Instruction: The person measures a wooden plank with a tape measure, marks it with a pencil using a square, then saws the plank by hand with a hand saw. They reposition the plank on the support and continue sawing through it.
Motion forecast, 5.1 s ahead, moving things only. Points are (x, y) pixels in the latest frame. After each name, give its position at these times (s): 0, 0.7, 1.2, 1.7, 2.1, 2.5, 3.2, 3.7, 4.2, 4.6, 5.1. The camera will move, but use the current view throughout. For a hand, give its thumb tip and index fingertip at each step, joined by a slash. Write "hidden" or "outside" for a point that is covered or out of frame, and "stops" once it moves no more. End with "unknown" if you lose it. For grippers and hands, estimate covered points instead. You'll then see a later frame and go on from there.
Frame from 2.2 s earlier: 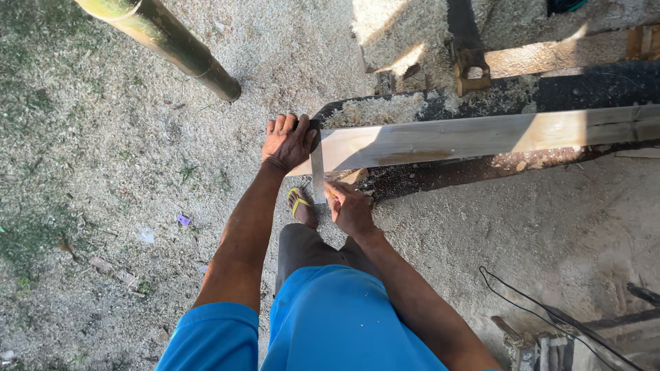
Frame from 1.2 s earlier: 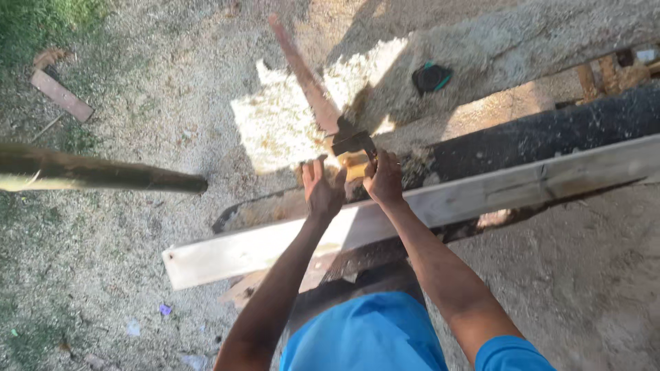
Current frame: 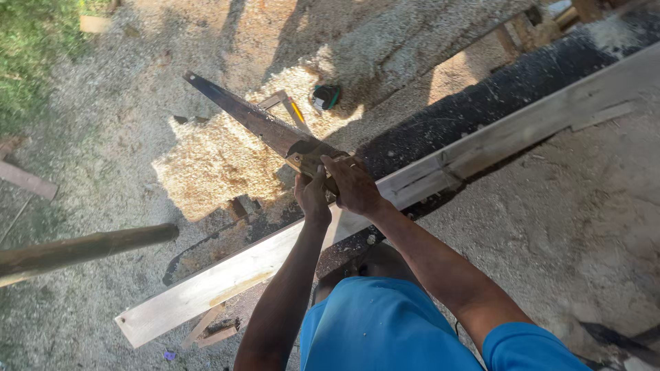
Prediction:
long pale wooden plank: (418, 180) (418, 180) (418, 180) (418, 180) (583, 99) (602, 88) (585, 93) (563, 103) (568, 98) stops
hand saw with wooden handle: (268, 128) outside outside outside outside outside outside outside outside outside outside
left hand: (322, 168)/(319, 167) (516, 169)/(507, 167) outside outside (644, 82)/(656, 32) (657, 86)/(659, 38) (643, 90)/(638, 38) (644, 43)/(620, 56) (647, 37)/(621, 53) (644, 36)/(616, 54) (642, 36)/(615, 54)
right hand: (333, 186)/(326, 155) (620, 184)/(628, 163) outside outside outside outside outside outside outside outside outside

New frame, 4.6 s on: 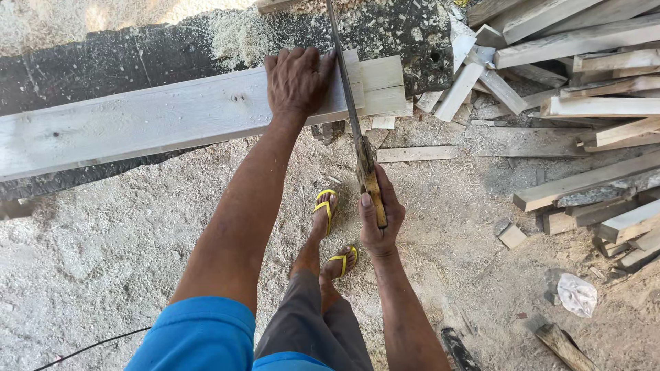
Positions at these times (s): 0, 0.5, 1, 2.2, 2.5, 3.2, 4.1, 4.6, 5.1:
hand saw with wooden handle: (353, 113) (354, 120) (359, 138) (351, 94) (363, 159) (350, 96) (355, 128) (351, 117) (355, 113)
left hand: (333, 55)/(314, 73) (333, 54)/(313, 72) (333, 53)/(316, 71) (333, 54)/(317, 71) (335, 54)/(318, 71) (334, 55)/(316, 69) (326, 49)/(318, 66) (323, 49)/(318, 66) (321, 49)/(317, 65)
right hand: (366, 193)/(378, 164) (372, 210)/(380, 180) (385, 240)/(392, 208) (368, 169)/(374, 144) (381, 254)/(388, 224) (364, 168)/(371, 146) (366, 204)/(373, 183) (364, 191)/(370, 168) (368, 186)/(371, 168)

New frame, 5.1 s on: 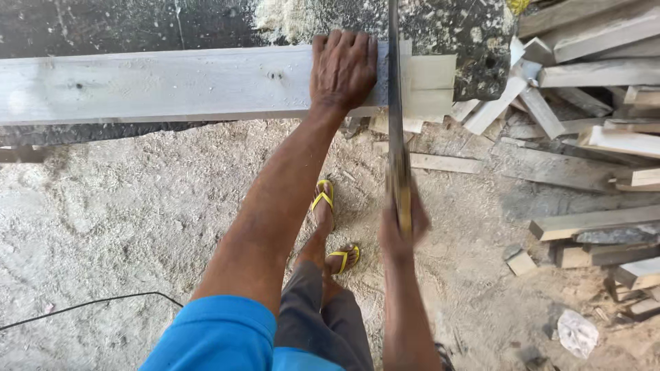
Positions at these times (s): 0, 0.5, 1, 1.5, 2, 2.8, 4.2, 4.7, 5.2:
hand saw with wooden handle: (396, 113) (396, 106) (397, 73) (396, 78) (399, 94) (396, 175) (397, 112) (396, 113) (396, 125)
left hand: (372, 39)/(363, 56) (372, 40)/(363, 56) (373, 38)/(363, 55) (375, 35)/(364, 52) (372, 34)/(366, 37) (375, 28)/(371, 30) (374, 32)/(367, 48) (369, 28)/(365, 29) (372, 26)/(366, 31)
right hand: (396, 192)/(402, 174) (397, 178)/(402, 157) (394, 159)/(404, 139) (392, 162)/(405, 141) (393, 171)/(403, 152) (391, 268)/(405, 249) (393, 194)/(406, 176) (394, 191)/(402, 173) (393, 206)/(403, 188)

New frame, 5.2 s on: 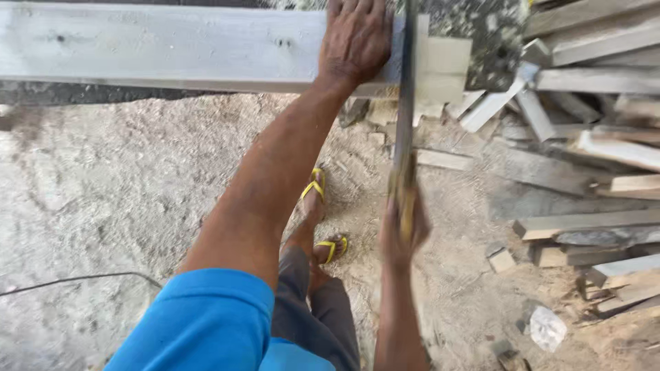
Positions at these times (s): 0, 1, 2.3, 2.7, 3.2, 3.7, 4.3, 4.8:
long pale wooden plank: (211, 45) (208, 50) (152, 73) (114, 81) (160, 93) (84, 42) stops
hand saw with wooden handle: (406, 113) (403, 124) outside outside outside outside outside outside
left hand: (390, 6)/(381, 11) (388, 15)/(377, 33) (284, 72)/(251, 3) (178, 72)/(173, 9) (231, 71)/(239, 20) (18, 35)/outside outside outside
right hand: (398, 197)/(409, 179) (394, 207)/(409, 189) (335, 50)/outside (223, 50)/outside (235, 17)/outside outside outside outside

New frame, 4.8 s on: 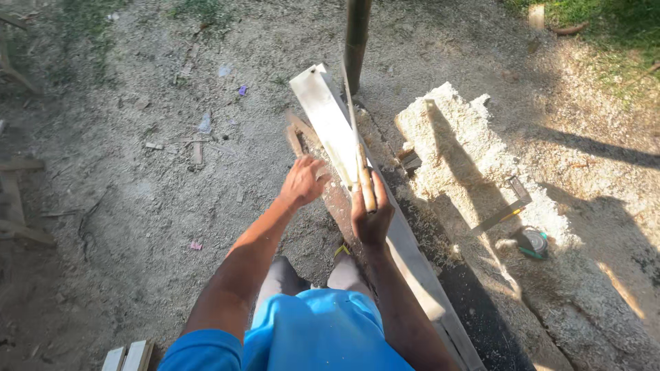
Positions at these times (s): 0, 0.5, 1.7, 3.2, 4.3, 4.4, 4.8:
long pale wooden plank: (412, 268) (417, 311) (408, 275) (403, 240) stops
hand saw with wooden handle: (357, 139) (355, 93) (315, 69) (304, 89) (304, 88) (285, 97) (303, 91)
left hand: (328, 181)/(324, 163) (317, 141)/(344, 111) (329, 88)/(331, 89) (334, 82)/(329, 83) stops
right hand: (360, 189)/(373, 171) (341, 131)/(355, 117) (264, 90)/(283, 96) (257, 109)/(277, 114) (264, 105)/(281, 108) (240, 113)/(258, 116) (258, 109)/(276, 114)

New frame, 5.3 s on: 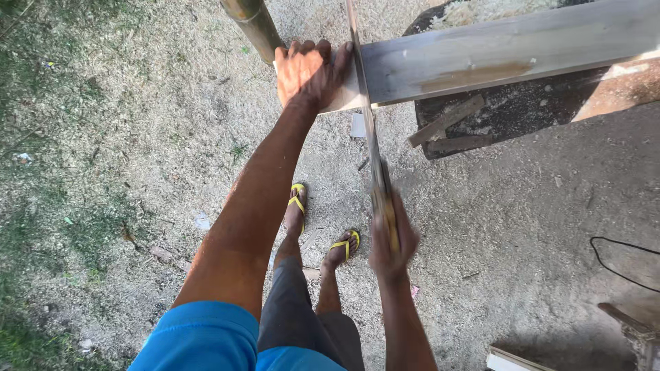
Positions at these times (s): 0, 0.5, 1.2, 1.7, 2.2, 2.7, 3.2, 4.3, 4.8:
long pale wooden plank: (490, 53) (489, 51) (492, 51) (489, 51) (479, 53) (473, 52) (467, 53) stops
hand saw with wooden handle: (369, 124) (372, 141) (368, 106) (366, 89) (366, 68) (366, 63) (369, 77) (379, 153) (380, 163)
left hand: (350, 53)/(337, 54) (351, 47)/(329, 60) (351, 50)/(335, 55) (344, 42)/(331, 53) (340, 41)/(331, 52) (342, 44)/(332, 52) (343, 39)/(331, 55) stops
right hand: (383, 210)/(393, 183) (385, 228)/(397, 198) (377, 183)/(387, 161) (372, 170)/(385, 145) (373, 151)/(380, 128) (375, 150)/(385, 128) (377, 162)/(386, 140) (385, 223)/(400, 202) (387, 238)/(399, 218)

